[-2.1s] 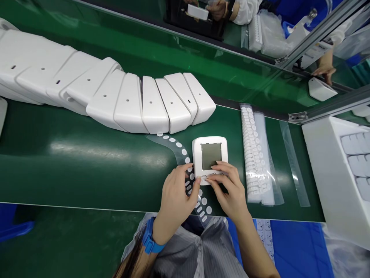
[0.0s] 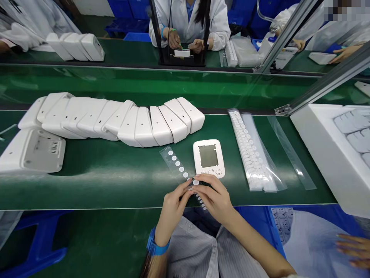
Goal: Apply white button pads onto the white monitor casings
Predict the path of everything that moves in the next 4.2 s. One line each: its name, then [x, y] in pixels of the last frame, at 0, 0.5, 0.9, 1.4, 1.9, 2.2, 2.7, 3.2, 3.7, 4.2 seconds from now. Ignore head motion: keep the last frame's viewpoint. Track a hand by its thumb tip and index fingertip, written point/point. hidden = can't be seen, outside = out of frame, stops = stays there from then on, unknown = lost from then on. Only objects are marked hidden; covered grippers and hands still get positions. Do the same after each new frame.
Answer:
clear strip of white button pads: [186, 176] [189, 180] [184, 175] [191, 155] stops
left hand: [190, 190]/[193, 179] [192, 192]/[194, 181] [192, 186]/[188, 176] [210, 173]/[196, 160] [213, 170]/[199, 156] [214, 170]/[200, 156] [215, 170]/[201, 157] [214, 170]/[200, 157] stops
right hand: [199, 189]/[191, 190] [203, 194]/[197, 197] [225, 173]/[223, 176] [223, 167]/[221, 171] [222, 167]/[221, 171] [222, 168]/[221, 172] [223, 168]/[222, 172] [223, 169]/[221, 172] [223, 168]/[223, 168] [229, 165]/[228, 165]

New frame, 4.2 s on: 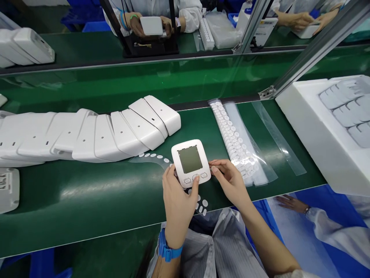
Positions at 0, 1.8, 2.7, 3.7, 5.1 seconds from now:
white monitor casing with screen: [191, 162] [171, 57] [146, 38] stops
white monitor casing with screen: hidden [7, 97] [7, 97] [7, 97] [48, 50]
clear strip of white button pads: [169, 163] [158, 174] [165, 190] [155, 188] hidden
left hand: [195, 176]/[177, 163] [161, 191]/[167, 172] [172, 215]/[163, 187] [159, 213]/[153, 190] unknown
right hand: [212, 167]/[212, 166] [142, 42]/[147, 40] [176, 206]/[167, 209] [163, 206]/[154, 213] [59, 75]/[6, 11]

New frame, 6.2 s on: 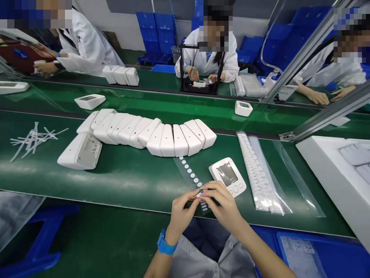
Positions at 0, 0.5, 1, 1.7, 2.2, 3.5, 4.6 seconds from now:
clear strip of white button pads: [197, 185] [198, 185] [199, 184] [204, 177] stops
left hand: [200, 197]/[201, 193] [201, 198]/[204, 194] [200, 196]/[201, 188] [217, 195]/[214, 181] [218, 194]/[214, 178] [220, 194]/[213, 178] [221, 198]/[213, 178]
right hand: [204, 197]/[199, 197] [205, 194]/[203, 197] [218, 199]/[215, 202] [238, 195]/[237, 198] [228, 192]/[228, 196] [226, 191]/[226, 196] unknown

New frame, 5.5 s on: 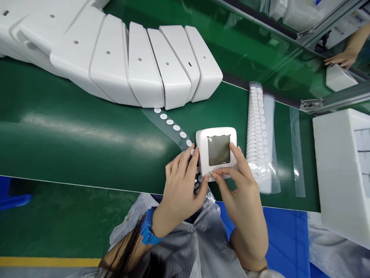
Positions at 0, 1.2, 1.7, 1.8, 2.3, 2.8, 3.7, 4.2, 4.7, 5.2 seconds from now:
clear strip of white button pads: [187, 144] [187, 144] [171, 163] [171, 166] [173, 168] [166, 171] [170, 157] [174, 139] stops
left hand: [206, 175]/[200, 150] [202, 180]/[201, 152] [171, 187]/[174, 165] [169, 189]/[172, 165] [167, 212]/[163, 160] [166, 204]/[159, 167] [193, 186]/[181, 153] [221, 174]/[203, 142] [228, 173]/[209, 141] [229, 173]/[211, 141]
right hand: [217, 172]/[213, 176] [227, 170]/[236, 153] [205, 184]/[203, 176] [187, 193]/[180, 192] [179, 203]/[164, 208] [172, 204]/[164, 208] [240, 181]/[237, 186] [236, 172]/[232, 176] stops

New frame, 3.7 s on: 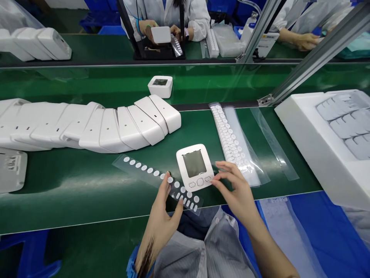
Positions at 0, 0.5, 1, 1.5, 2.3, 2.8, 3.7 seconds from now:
white monitor casing with screen: [160, 86] [160, 86] [160, 86] [160, 86] [160, 86] [160, 86] [215, 78]
clear strip of white button pads: [166, 180] [167, 164] stops
left hand: [180, 196]/[166, 173] [200, 180]/[179, 160] [205, 178]/[182, 158] [205, 177]/[184, 157] [205, 176]/[183, 157] [204, 178]/[182, 158] [164, 188]/[152, 169]
right hand: [211, 181]/[211, 185] [211, 175]/[210, 179] [210, 175]/[209, 180] [210, 175]/[210, 180] [211, 175]/[210, 180] [218, 170]/[218, 173] [211, 89]/[233, 73]

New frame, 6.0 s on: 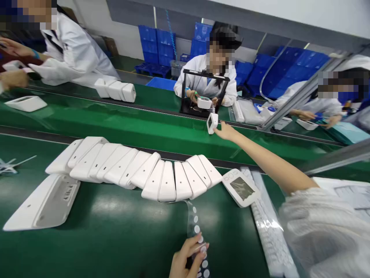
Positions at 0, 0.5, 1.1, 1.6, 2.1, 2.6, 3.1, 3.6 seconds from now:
white monitor casing with screen: [212, 123] [204, 116] stops
white monitor casing with screen: [240, 188] [240, 198] [232, 233] [232, 228] [232, 228] [232, 228] [233, 226] [232, 225]
clear strip of white button pads: [199, 238] [193, 235] [196, 235] [195, 241] [192, 241] [195, 246] [204, 234] [203, 233]
left hand: [203, 253]/[202, 238] [203, 266]/[197, 241] outside/[206, 246] [208, 277]/[214, 270] [208, 276]/[209, 254] [209, 272]/[210, 253] [222, 250]/[222, 252] [221, 246]/[220, 250]
right hand: [213, 132]/[220, 126] [242, 216]/[233, 180] [239, 249]/[219, 262] outside outside outside [236, 248]/[233, 250] [234, 247]/[232, 253]

